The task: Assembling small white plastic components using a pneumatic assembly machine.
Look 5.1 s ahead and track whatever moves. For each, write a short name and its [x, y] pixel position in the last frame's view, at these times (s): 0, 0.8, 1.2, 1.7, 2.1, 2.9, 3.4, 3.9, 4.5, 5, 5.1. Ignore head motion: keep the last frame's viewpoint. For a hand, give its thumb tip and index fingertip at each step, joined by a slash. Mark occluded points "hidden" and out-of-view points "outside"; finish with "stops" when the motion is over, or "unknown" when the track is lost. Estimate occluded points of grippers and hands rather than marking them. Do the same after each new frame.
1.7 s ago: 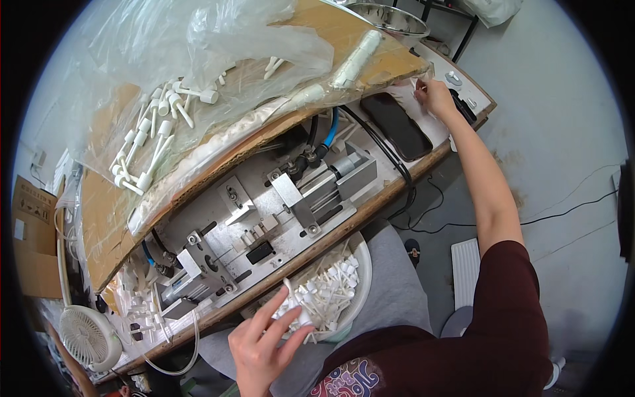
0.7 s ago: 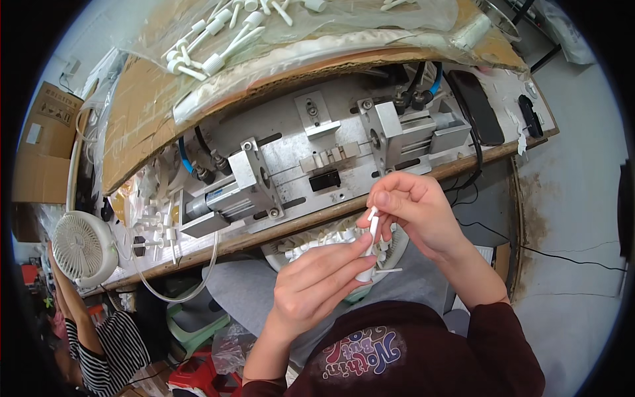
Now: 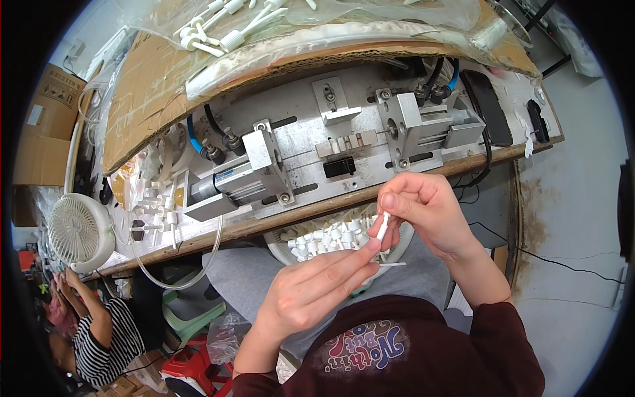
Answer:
white plastic cap with stem: [381, 230] [338, 151] [336, 142] [343, 165] [335, 146] hidden hidden hidden hidden hidden hidden
white plastic cap with stem: [246, 33] [244, 36] [325, 4] [428, 101] [434, 142] [334, 144] [338, 176] hidden hidden hidden hidden
white plastic cap with stem: hidden hidden [200, 28] [200, 28] [200, 28] [211, 21] [216, 18] [344, 187] [333, 145] [339, 174] [339, 174]
white plastic cap with stem: hidden hidden hidden hidden hidden hidden hidden [359, 153] [305, 206] [322, 202] [332, 197]
white plastic cap with stem: [200, 47] [200, 47] [200, 47] [200, 47] [200, 47] [225, 40] [255, 76] [307, 142] [257, 186] [284, 207] [287, 208]
left hand: [358, 283]/[368, 262] [346, 204]/[344, 184] [350, 198]/[348, 174] [355, 213]/[352, 183] [350, 199]/[348, 174] [204, 40]/[232, 4] [219, 14]/[201, 17] [342, 161]/[348, 172] [268, 194]/[300, 188] [305, 203]/[320, 173] [310, 206]/[315, 174]
right hand: [386, 198]/[377, 208] [270, 12]/[264, 7] [333, 2]/[331, 1] [396, 123]/[377, 110] [430, 172]/[417, 117] [360, 193]/[359, 189] [352, 212]/[350, 191] [345, 229]/[350, 197] [347, 200]/[344, 181] [347, 242]/[337, 221] [359, 232]/[350, 209]

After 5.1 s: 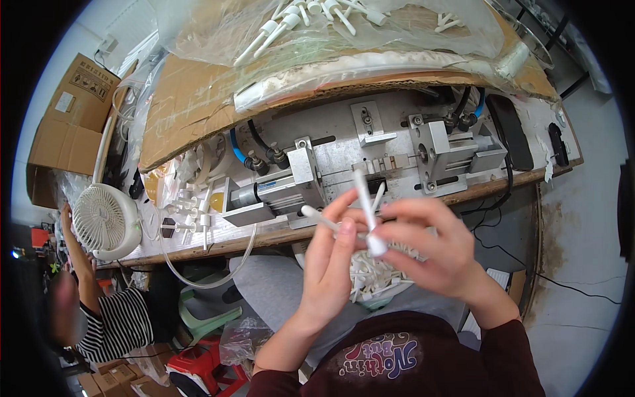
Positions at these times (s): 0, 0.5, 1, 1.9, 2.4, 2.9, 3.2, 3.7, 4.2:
white plastic cap with stem: [368, 213] [373, 164] hidden hidden hidden hidden hidden hidden hidden
white plastic cap with stem: [323, 220] [340, 192] [369, 159] [369, 158] hidden hidden hidden hidden hidden
white plastic cap with stem: hidden hidden hidden [368, 25] [392, 23] [388, 191] [352, 172] [373, 166] [377, 191]
white plastic cap with stem: hidden hidden hidden hidden [388, 10] [398, 127] [436, 141] [440, 191] [424, 189]
white plastic cap with stem: hidden hidden hidden hidden hidden hidden [460, 166] [472, 201] [419, 244]
left hand: [348, 219]/[353, 190] [344, 237]/[329, 187] [379, 218]/[379, 198] [381, 217]/[380, 197] [378, 214]/[353, 158] [358, 203]/[360, 162] [360, 220]/[349, 185] [381, 215]/[382, 194] [392, 239]/[400, 224]
right hand: [390, 247]/[384, 225] [391, 220]/[385, 202] [336, 5]/outside [379, 28]/[385, 22] [414, 14]/[420, 11] [433, 143]/[439, 135] [456, 162]/[447, 170] [447, 206]/[455, 197] [414, 221]/[412, 201]

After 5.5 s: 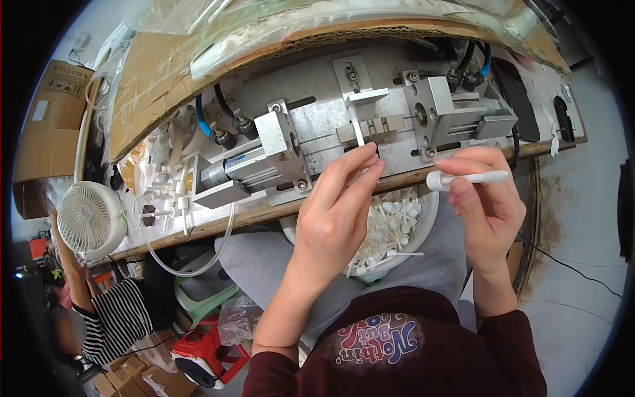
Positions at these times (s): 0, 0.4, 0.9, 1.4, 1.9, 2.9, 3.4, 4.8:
white plastic cap with stem: [461, 180] [407, 174] [357, 125] [356, 118] hidden hidden hidden hidden
white plastic cap with stem: [358, 134] [363, 151] hidden hidden hidden hidden hidden hidden
white plastic cap with stem: hidden hidden hidden outside [382, 164] hidden hidden hidden
white plastic cap with stem: hidden hidden hidden outside [484, 55] [363, 155] [356, 130] hidden
white plastic cap with stem: hidden hidden hidden hidden [510, 75] [448, 182] [415, 155] [356, 127]
white plastic cap with stem: hidden hidden hidden hidden [207, 2] [207, 2] [207, 2] outside
left hand: [369, 182]/[381, 163] [384, 212]/[392, 179] [373, 184]/[370, 163] [374, 184]/[364, 137] [375, 213]/[377, 179] [375, 201]/[375, 172] [373, 188]/[370, 154] outside
right hand: [446, 180]/[441, 162] [409, 155]/[401, 155] outside outside [462, 67]/[440, 55] [406, 203]/[430, 131] [411, 202]/[419, 175] [372, 188]/[367, 167]

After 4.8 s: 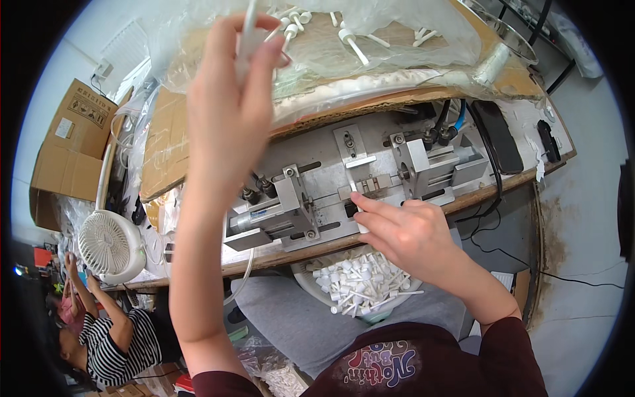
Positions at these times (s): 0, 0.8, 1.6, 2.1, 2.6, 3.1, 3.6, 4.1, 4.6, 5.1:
white plastic cap with stem: [246, 38] [365, 212] [359, 203] hidden hidden hidden hidden hidden hidden hidden
white plastic cap with stem: hidden [271, 234] [371, 218] [354, 181] [357, 200] hidden hidden hidden hidden hidden
white plastic cap with stem: hidden [308, 249] [332, 288] [313, 249] [351, 216] [351, 184] [353, 184] [380, 236] hidden hidden
white plastic cap with stem: hidden hidden hidden hidden hidden hidden hidden [366, 32] [370, 212] [354, 213]
white plastic cap with stem: hidden hidden hidden hidden hidden hidden hidden [350, 18] [365, 186] [432, 182]
white plastic cap with stem: hidden hidden hidden hidden hidden hidden hidden [378, 24] [397, 204] [461, 193]
left hand: [279, 55]/[273, 36] [302, 240]/[300, 212] [351, 258]/[348, 220] [337, 265]/[320, 212] [357, 253]/[348, 230] [368, 234]/[365, 216] [369, 235]/[366, 216] [386, 266]/[382, 241] [373, 229]/[349, 177] [368, 254]/[359, 232]
right hand: [368, 235]/[363, 219] [373, 247]/[371, 228] [367, 260]/[363, 237] [381, 238]/[365, 215] [349, 19]/[353, 10] [338, 34]/[353, 14] [342, 43]/[348, 28] [380, 48]/[387, 39] [389, 190]/[379, 167] [425, 171]/[412, 149]

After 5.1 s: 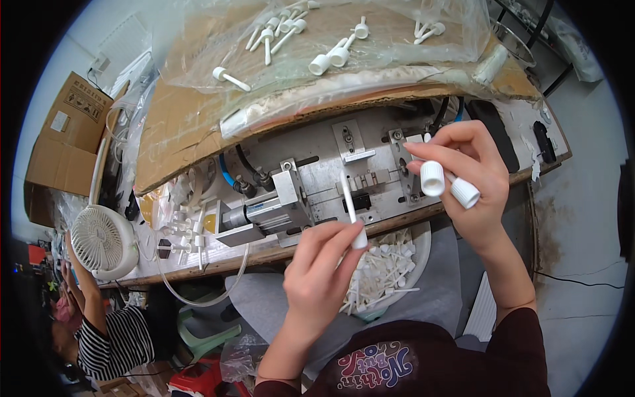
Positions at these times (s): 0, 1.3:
white plastic cap with stem: [432, 177] [352, 181]
white plastic cap with stem: [460, 189] [425, 198]
left hand: [366, 250]/[357, 227] [364, 230]/[365, 210]
right hand: [424, 166]/[412, 144] [408, 235]/[418, 185]

